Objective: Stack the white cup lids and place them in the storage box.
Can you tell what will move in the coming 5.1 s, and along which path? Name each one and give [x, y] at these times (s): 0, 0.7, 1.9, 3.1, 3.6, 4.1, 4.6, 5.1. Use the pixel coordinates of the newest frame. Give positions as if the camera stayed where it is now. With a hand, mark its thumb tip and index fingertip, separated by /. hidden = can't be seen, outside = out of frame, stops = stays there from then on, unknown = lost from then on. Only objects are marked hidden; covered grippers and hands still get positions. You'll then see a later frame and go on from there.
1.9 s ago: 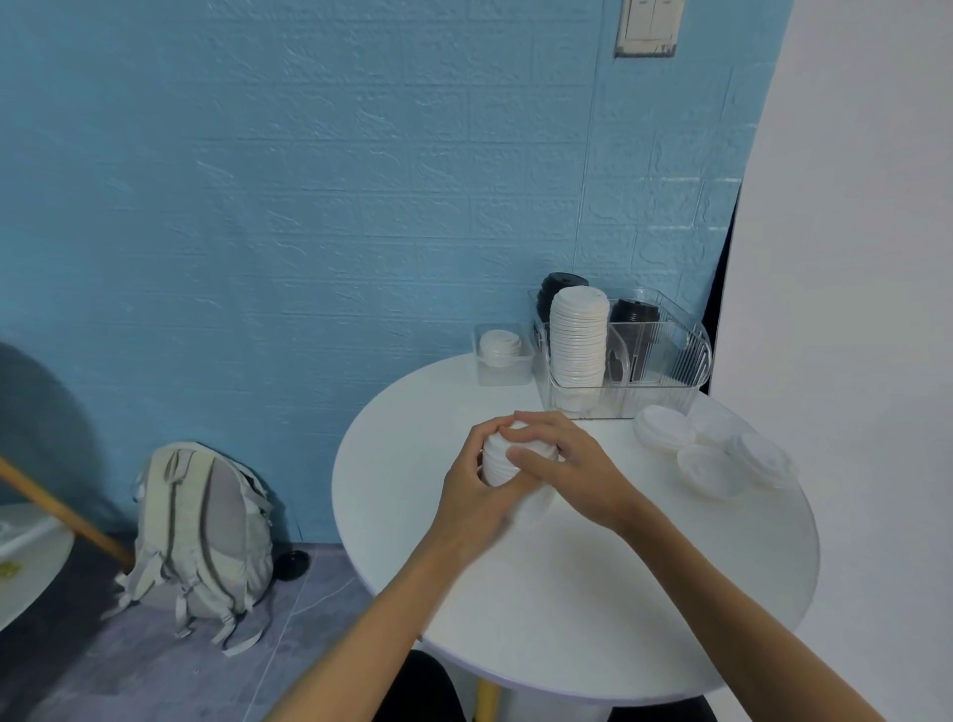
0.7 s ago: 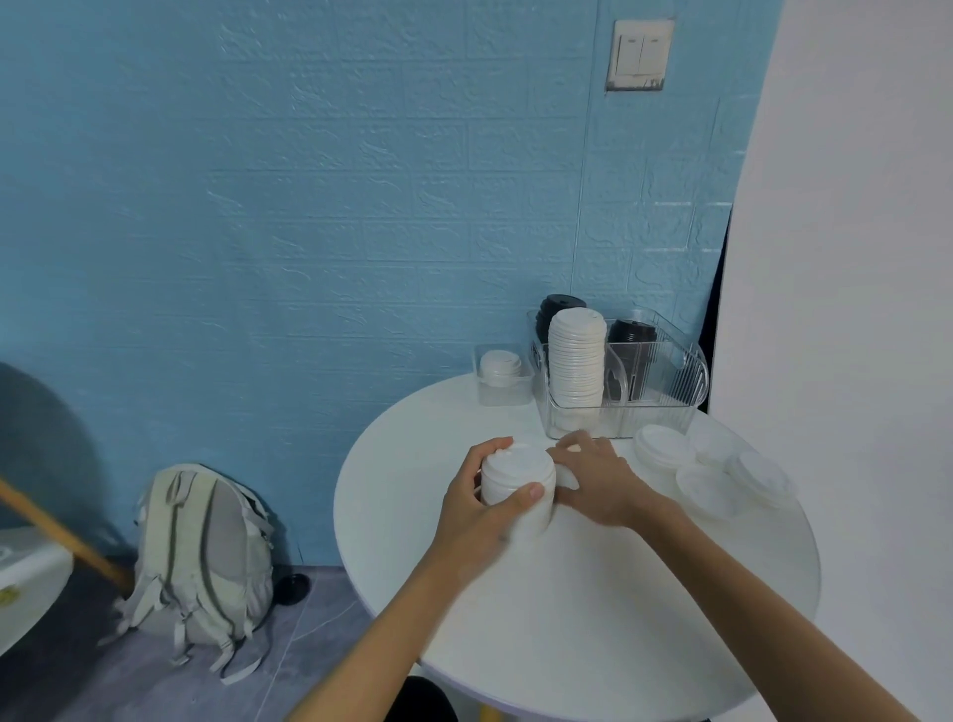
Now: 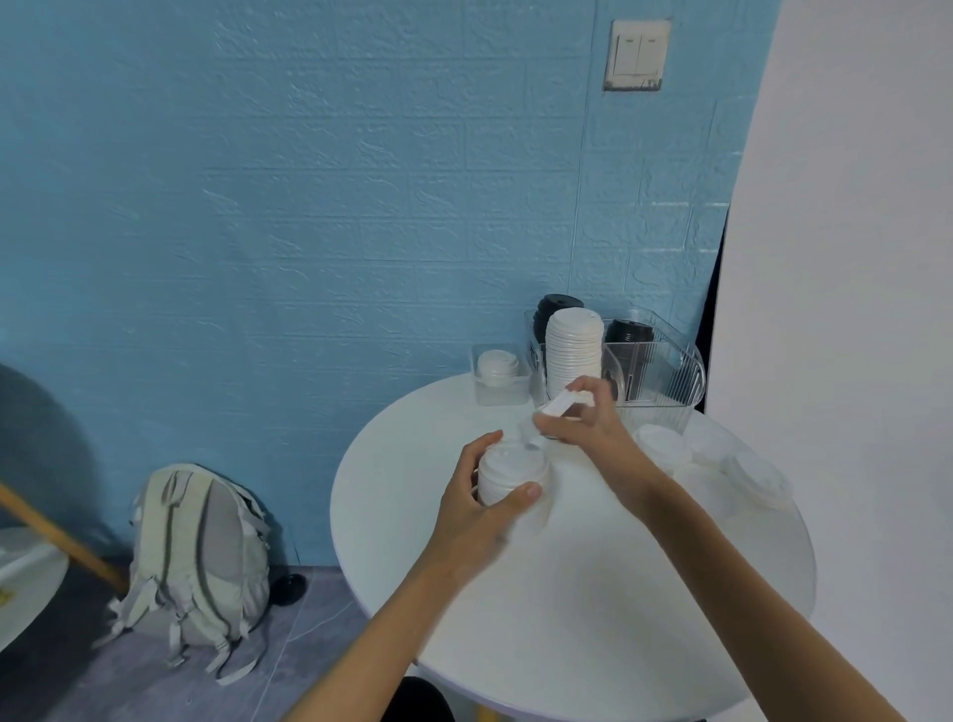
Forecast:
stack of white cup lids: [512, 481] [523, 488] [585, 486] [662, 340] [656, 358] [652, 373] stops
white cup lid: [560, 406] [522, 461] hidden hidden hidden hidden hidden hidden
left hand: [544, 493]/[509, 434] [553, 496]/[517, 442] [577, 477]/[566, 448] [663, 314]/[640, 305] [658, 345]/[629, 327] [652, 364]/[632, 349] [644, 379]/[642, 355] [647, 385]/[644, 351]
right hand: [529, 426]/[562, 395] [521, 482]/[507, 441] [612, 462]/[604, 447] [684, 313]/[677, 315] [673, 333]/[673, 333] [663, 358]/[662, 354] [655, 368]/[654, 357] [657, 380]/[663, 358]

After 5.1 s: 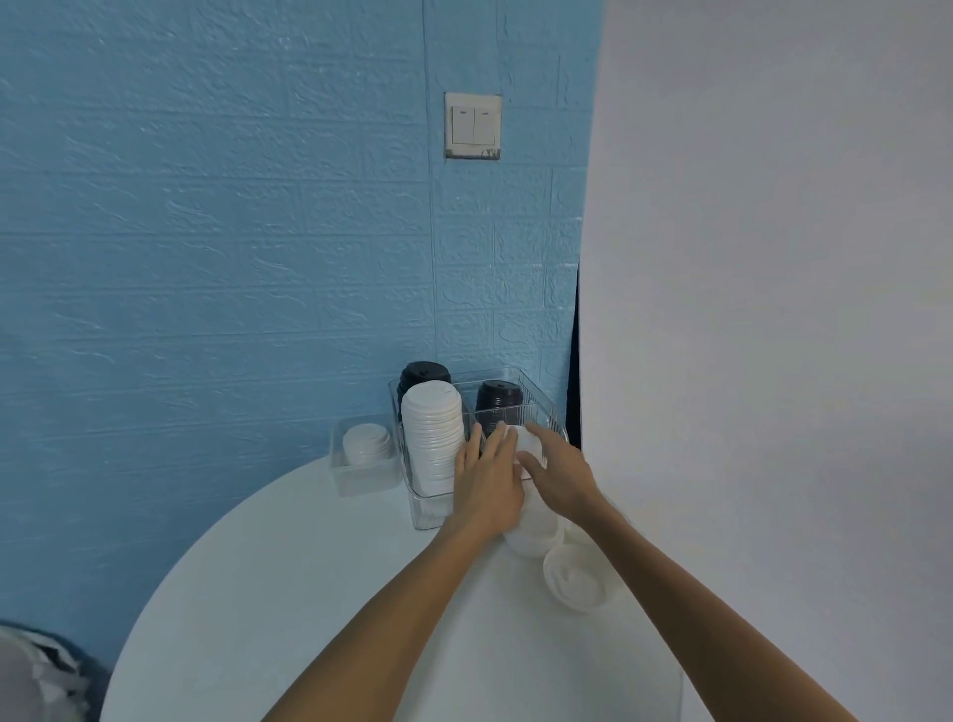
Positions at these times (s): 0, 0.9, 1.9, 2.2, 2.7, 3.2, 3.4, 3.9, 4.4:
stack of white cup lids: [521, 451] [509, 467] stops
white cup lid: [579, 576] hidden [446, 606] [441, 623] [451, 629] [446, 637] hidden hidden hidden
white cup lid: [623, 547] [623, 547] [623, 547] [623, 547] [594, 563] [452, 621] [442, 646] stops
left hand: [513, 460]/[508, 421] [460, 612]/[454, 569] [483, 654]/[441, 563] [463, 674]/[434, 579] [475, 686]/[447, 584] [482, 705]/[430, 564] [479, 712]/[447, 589] [484, 695]/[442, 578] [478, 689]/[455, 602]
right hand: [523, 453]/[528, 426] [515, 616]/[509, 587] [452, 608]/[455, 567] [508, 584]/[512, 560] [577, 582]/[587, 536] [438, 666]/[441, 582] [414, 693]/[416, 632] [428, 696]/[443, 619] [473, 615]/[480, 589]

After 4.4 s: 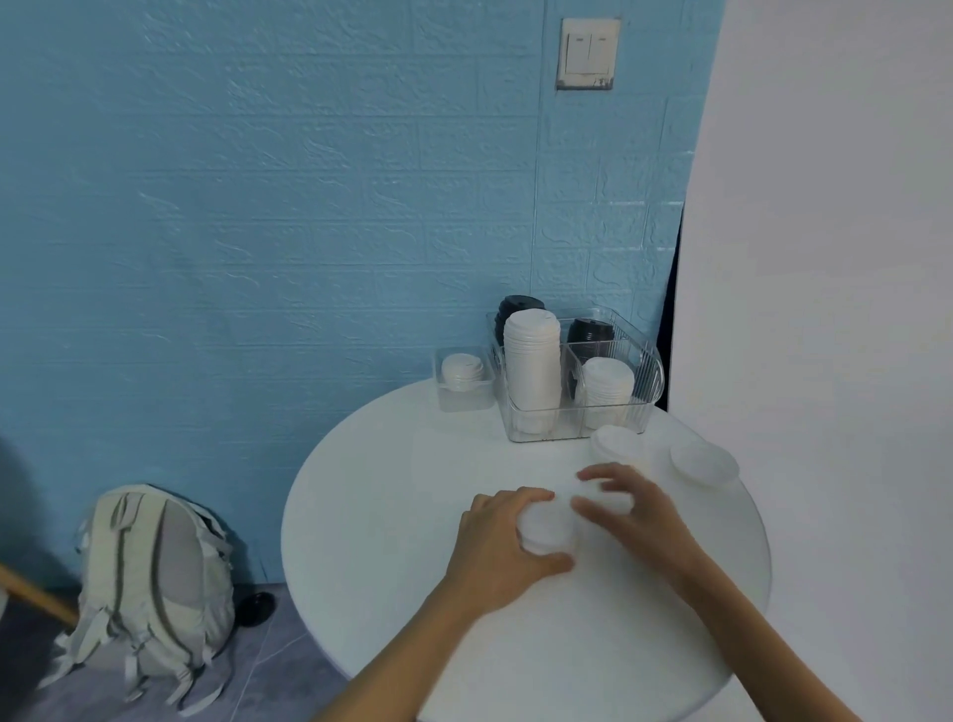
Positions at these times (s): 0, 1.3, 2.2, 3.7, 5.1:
white cup lid: [703, 463] [545, 522] [546, 520] hidden hidden
white cup lid: [618, 445] [618, 445] [616, 429] [548, 513] [543, 506]
left hand: [576, 560]/[554, 492] [575, 563]/[553, 477] [577, 542]/[545, 485] [579, 556]/[544, 484] [572, 540]/[520, 463]
right hand: [572, 502]/[579, 483] [543, 496]/[547, 487] [583, 429]/[623, 412] [540, 523]/[517, 511] [528, 523]/[539, 485]

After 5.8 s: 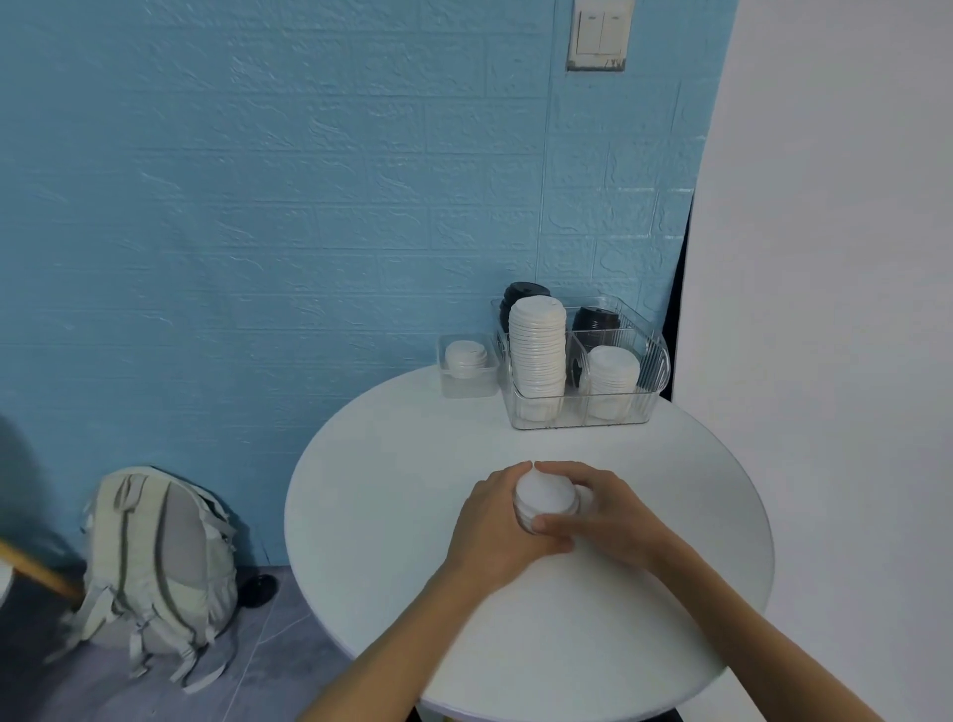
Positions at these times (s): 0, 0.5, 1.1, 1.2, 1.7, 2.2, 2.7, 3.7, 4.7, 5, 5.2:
short stack of white cup lids: [465, 357] [465, 357] [465, 357] [465, 357] [472, 352] [468, 340] [493, 351] [545, 481] [560, 464] [614, 360] [638, 314]
left hand: [570, 542]/[529, 458] [569, 535]/[529, 460] [475, 356]/[467, 342] [469, 348]/[464, 332] [478, 366]/[470, 340] [481, 362]/[469, 329] [514, 378]/[495, 327] [557, 519]/[563, 453] [575, 471]/[550, 438] [626, 360]/[602, 334] [652, 311]/[626, 290]
right hand: [534, 530]/[536, 473] [527, 529]/[531, 471] [522, 514]/[526, 463] [522, 516]/[532, 449] [528, 523]/[535, 444] [522, 523]/[532, 451] [519, 529]/[549, 442] [521, 536]/[552, 447] [542, 513]/[570, 435] [595, 405]/[624, 342] [617, 354]/[647, 297]

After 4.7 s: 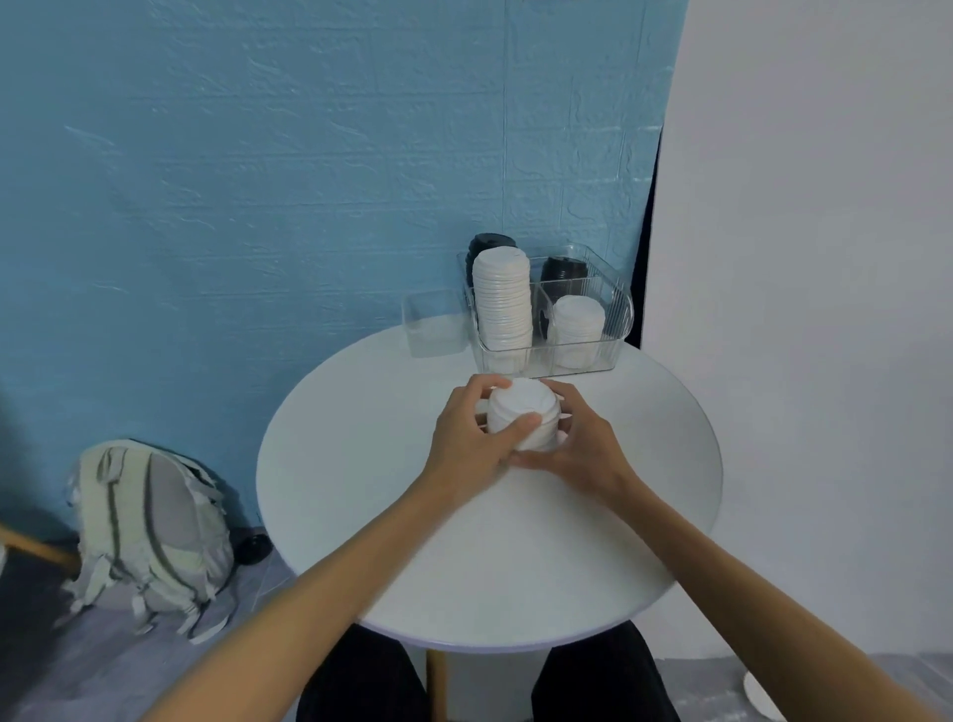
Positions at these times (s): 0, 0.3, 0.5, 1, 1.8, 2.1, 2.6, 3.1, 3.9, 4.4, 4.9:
short stack of white cup lids: [523, 412] [573, 308] [598, 260] [599, 265] [587, 288] [593, 284] [591, 295] [598, 285] [585, 290] stops
white cup lid: hidden hidden hidden [578, 413] [578, 413] [578, 413] [578, 413] [578, 413] [578, 371] [589, 241] [591, 275]
left hand: [536, 418]/[512, 387] [584, 308]/[562, 282] [612, 256]/[587, 236] [606, 263]/[583, 244] [596, 287]/[577, 271] [592, 283]/[578, 270] [586, 288]/[578, 277] [604, 277]/[605, 249] [597, 403]/[594, 329] [621, 258]/[581, 229] [609, 289]/[584, 272]
right hand: [506, 459]/[534, 384] [555, 354]/[585, 289] [578, 302]/[609, 243] [577, 298]/[607, 251] [566, 319]/[595, 273] [574, 296]/[592, 269] [579, 299]/[588, 276] [593, 296]/[605, 259] [616, 395]/[603, 383] [605, 399]/[595, 391] [602, 401]/[593, 395]

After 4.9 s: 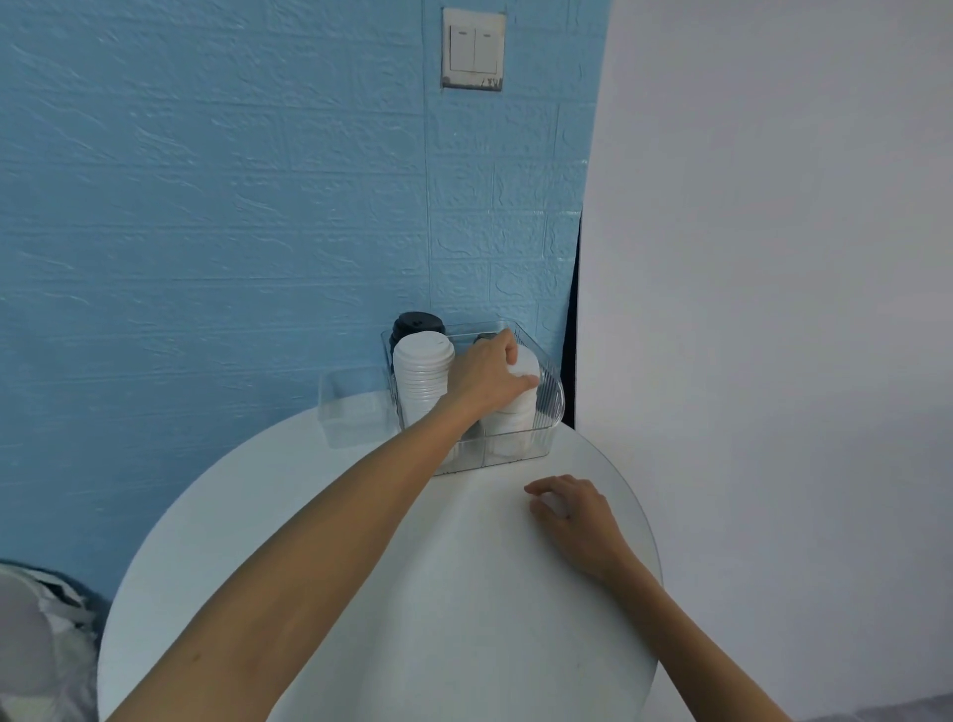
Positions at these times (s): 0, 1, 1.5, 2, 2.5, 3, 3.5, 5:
left hand: [537, 378]/[511, 361] [530, 376]/[521, 352] [583, 366]/[566, 335] [929, 431]/[876, 393] outside [926, 594]/[904, 570] [831, 628]/[823, 617] outside/[718, 710]
right hand: [536, 499]/[526, 490] [551, 481]/[540, 472] [610, 449]/[597, 439] [936, 520]/[908, 496] outside [952, 628]/[939, 609] [851, 656]/[845, 643] outside

